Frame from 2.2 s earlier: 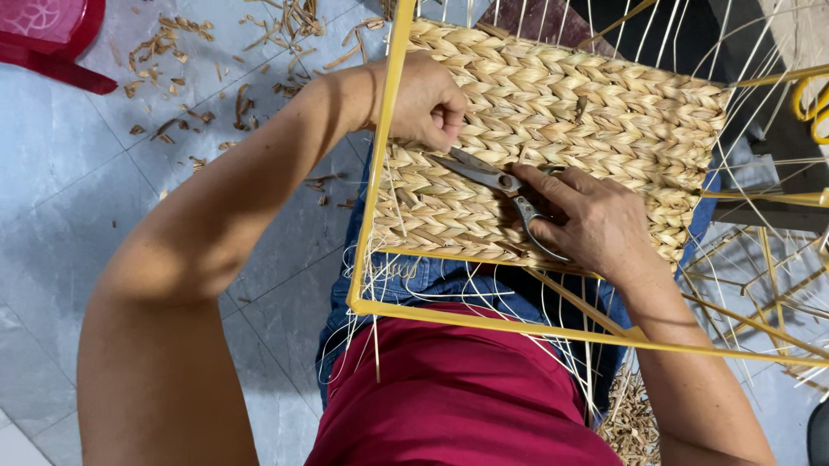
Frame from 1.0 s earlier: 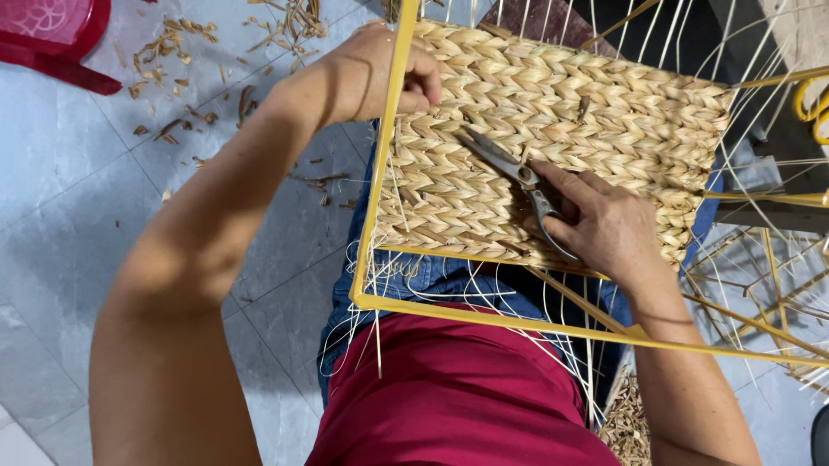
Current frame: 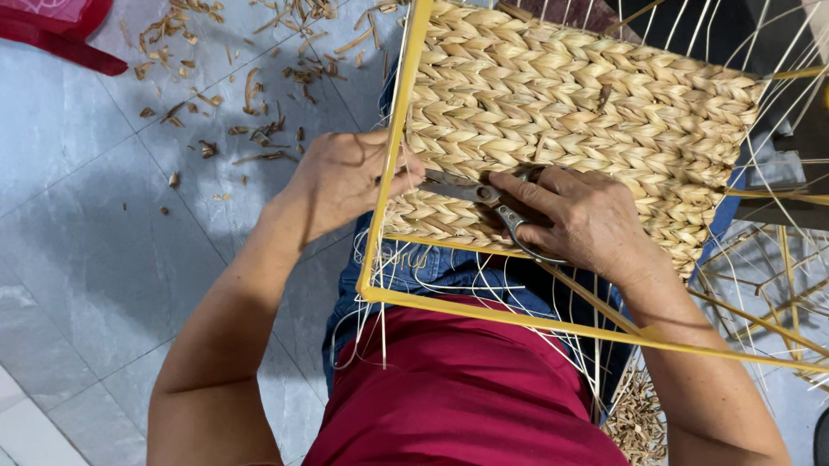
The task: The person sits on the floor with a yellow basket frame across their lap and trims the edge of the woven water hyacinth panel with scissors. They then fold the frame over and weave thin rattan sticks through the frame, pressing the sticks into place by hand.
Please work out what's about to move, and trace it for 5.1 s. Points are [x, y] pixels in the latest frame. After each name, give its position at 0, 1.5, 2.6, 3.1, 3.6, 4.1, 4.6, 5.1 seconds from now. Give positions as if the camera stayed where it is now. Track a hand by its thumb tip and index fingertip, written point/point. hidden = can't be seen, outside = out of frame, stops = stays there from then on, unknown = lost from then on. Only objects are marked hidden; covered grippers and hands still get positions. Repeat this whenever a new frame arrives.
gray metal scissors: [486, 194] [509, 170] [513, 159] [522, 157] [516, 158] [523, 156] [529, 152] [519, 152]
left hand: [418, 185]/[415, 170] [126, 132]/[115, 116] [297, 237]/[311, 233] [366, 248]/[372, 222] [330, 189]/[346, 166] [140, 122]/[166, 137] [373, 247]/[373, 228] [236, 181]/[226, 147]
right hand: [518, 234]/[490, 176] [524, 219]/[522, 161] [523, 204]/[525, 149] [529, 200]/[530, 146] [526, 202]/[528, 148] [532, 200]/[532, 145] [536, 193]/[539, 141] [528, 197]/[531, 144]

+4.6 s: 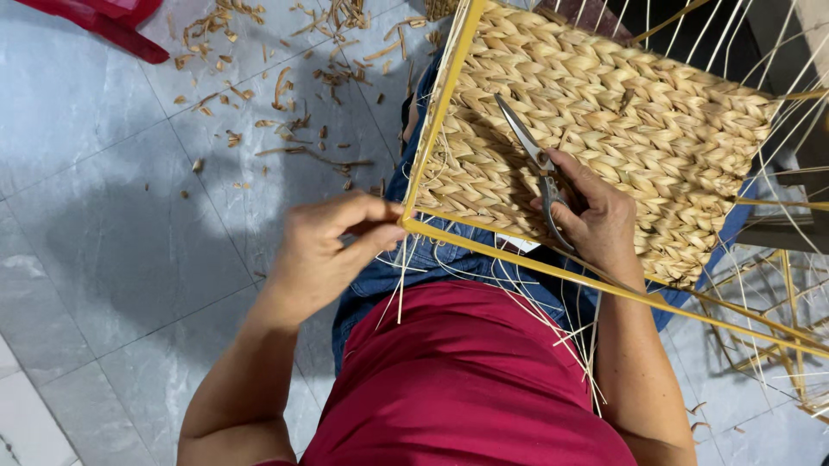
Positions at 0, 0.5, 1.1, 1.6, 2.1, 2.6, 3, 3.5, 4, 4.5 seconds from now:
yellow basket frame with woven panel: [593, 140] [583, 142] [583, 142] [583, 142] [583, 142] [584, 144] [584, 143] [581, 153] stops
gray metal scissors: [544, 162] [535, 162] [534, 161] [536, 163] [533, 164] [535, 161] [537, 163] [558, 218] [541, 224] [521, 224]
left hand: [392, 233]/[393, 216] [265, 163]/[259, 130] [193, 149]/[217, 146] [421, 189]/[416, 175] [307, 120]/[307, 126] [401, 243]/[396, 213] [399, 228]/[401, 213] [359, 174]/[365, 165] [449, 186]/[442, 177] [461, 178]/[452, 168]
right hand: [548, 202]/[554, 152] [540, 206]/[547, 154] [540, 206]/[548, 153] [539, 206]/[548, 154] [537, 206]/[546, 155] [538, 204]/[547, 152] [542, 207]/[548, 158] [579, 262]/[576, 207] [564, 263]/[551, 207] [551, 267]/[532, 210]

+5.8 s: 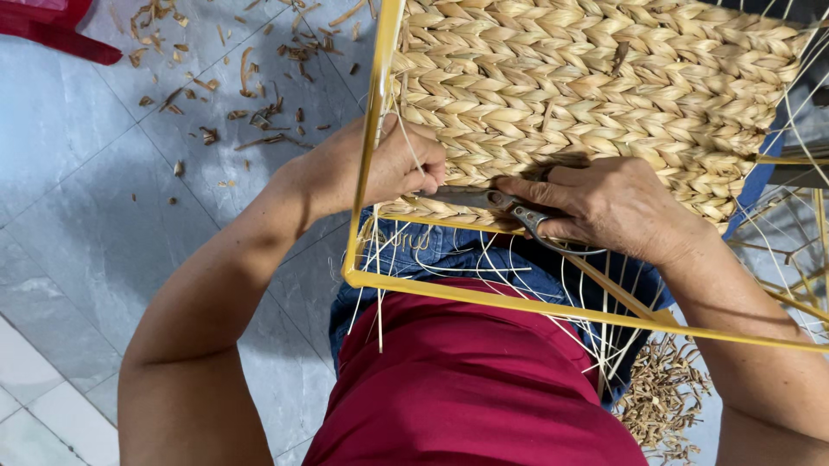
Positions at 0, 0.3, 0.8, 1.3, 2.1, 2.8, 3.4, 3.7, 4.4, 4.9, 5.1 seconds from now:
yellow basket frame with woven panel: [586, 109] [573, 114] [563, 123] [563, 123] [558, 116] [572, 115] stops
gray metal scissors: [497, 199] [537, 185] [568, 233] [529, 225] [608, 228] [577, 235] [587, 222] [575, 207] [617, 213] [606, 162] [578, 117]
left hand: [436, 183]/[423, 183] [439, 159]/[437, 159] [474, 216]/[468, 200] [469, 212]/[457, 203] [528, 177]/[532, 167] [548, 180]/[537, 171] [502, 105]/[501, 99] [505, 126]/[500, 121] outside outside outside
right hand: [534, 236]/[499, 181] [570, 231]/[553, 172] [595, 274]/[586, 216] [560, 264]/[528, 210] [601, 284]/[627, 221] [580, 287]/[599, 228] [576, 280]/[607, 215] [572, 260]/[598, 198] [594, 253]/[639, 208] [581, 213]/[630, 159] [564, 171]/[603, 112]

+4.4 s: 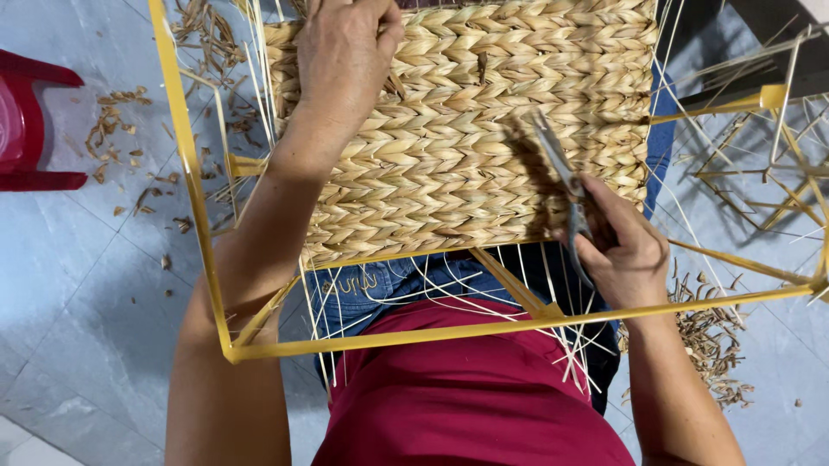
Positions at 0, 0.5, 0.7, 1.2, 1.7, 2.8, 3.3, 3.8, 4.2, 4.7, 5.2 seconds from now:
gray metal scissors: [574, 188] [543, 145] [502, 112] [442, 76] [454, 109] [566, 157] [546, 262] [541, 268] [528, 274] [623, 285] [603, 231]
left hand: [395, 24]/[387, 24] [357, 3]/[371, 2] [391, 24]/[386, 23] [380, 18]/[372, 16] [365, 1]/outside [479, 75]/[497, 68] [449, 253]/[460, 232] [463, 253]/[463, 242] [480, 231]/[480, 227] [331, 205]/[349, 187] [212, 188]/[230, 124]
right hand: [565, 231]/[592, 177] [537, 198]/[563, 136] [507, 164]/[523, 101] [460, 133]/[461, 59] [473, 162]/[476, 98] [558, 216]/[582, 152] [566, 303]/[561, 245] [571, 301]/[546, 250] [560, 307]/[537, 261] [596, 301]/[635, 265] [592, 247]/[634, 207]

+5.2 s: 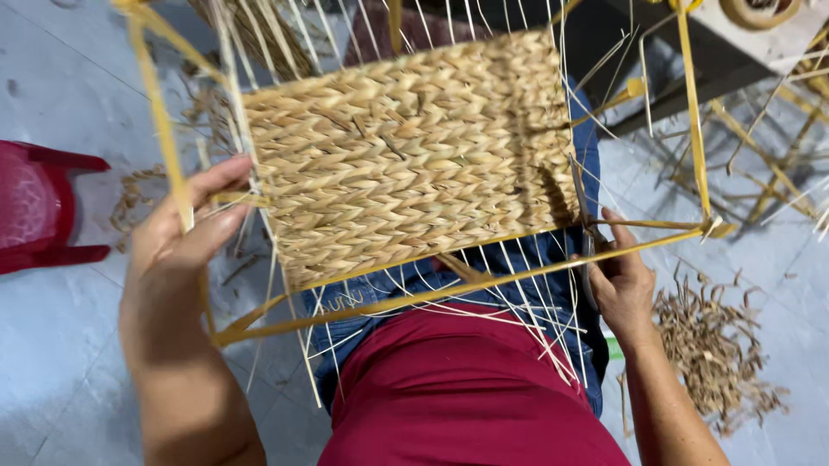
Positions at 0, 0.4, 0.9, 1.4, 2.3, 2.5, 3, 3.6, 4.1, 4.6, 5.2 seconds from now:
yellow basket frame with woven panel: [412, 158] outside hidden outside [402, 119] [399, 119] [392, 116] [390, 111] [392, 112] [396, 115] [397, 119]
gray metal scissors: [587, 239] [576, 184] [651, 180] [708, 143] [702, 336] [643, 277] [535, 151] [513, 115] [509, 117] [515, 115] [511, 107]
left hand: [211, 227]/[226, 175] [190, 265]/[201, 254] [79, 275]/[7, 280] [80, 262]/outside [199, 208]/[198, 131] [218, 191]/[219, 120] [231, 228]/[240, 173] [235, 230]/[243, 188] [233, 226]/[244, 185] [229, 223]/[238, 178] [230, 226]/[236, 176]
right hand: [580, 257]/[611, 213] [579, 218]/[593, 174] [626, 184]/[682, 139] [650, 155]/[726, 123] [720, 363]/[700, 315] [656, 317]/[649, 269] [536, 207]/[555, 148] [517, 169]/[528, 106] [514, 165]/[524, 110] [521, 160]/[528, 109] [516, 162]/[526, 101]

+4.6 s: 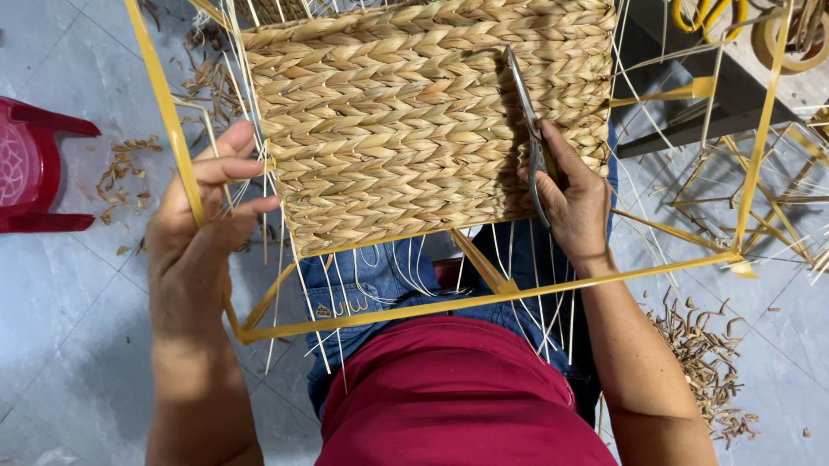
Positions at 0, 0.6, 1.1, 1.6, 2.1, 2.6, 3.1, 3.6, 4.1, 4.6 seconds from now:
yellow basket frame with woven panel: [433, 124] [432, 128] [432, 127] [431, 125] [428, 117] outside outside outside outside [366, 5]
gray metal scissors: [534, 127] [531, 119] [531, 119] [564, 118] [560, 143] [593, 222] [736, 2] outside outside outside
small reddish-brown wooden stool: [440, 102] [440, 102] [440, 102] [440, 102] [440, 102] [440, 102] [440, 102] [440, 102] [442, 106] [458, 110]
left hand: [236, 214]/[248, 166] [236, 216]/[246, 164] [241, 218]/[255, 165] [238, 213]/[250, 163] [222, 242]/[235, 210] [127, 246]/[101, 247] [131, 231]/[75, 211] [138, 217]/[75, 192] [182, 167]/[119, 126] [244, 178]/[203, 139]
right hand: [533, 173]/[547, 123] [528, 174]/[547, 115] [532, 172]/[548, 115] [544, 155]/[572, 109] [535, 182]/[552, 141] [588, 234]/[593, 197] [720, 33]/outside [702, 3]/outside [494, 114]/[512, 91] [473, 114]/[477, 106]

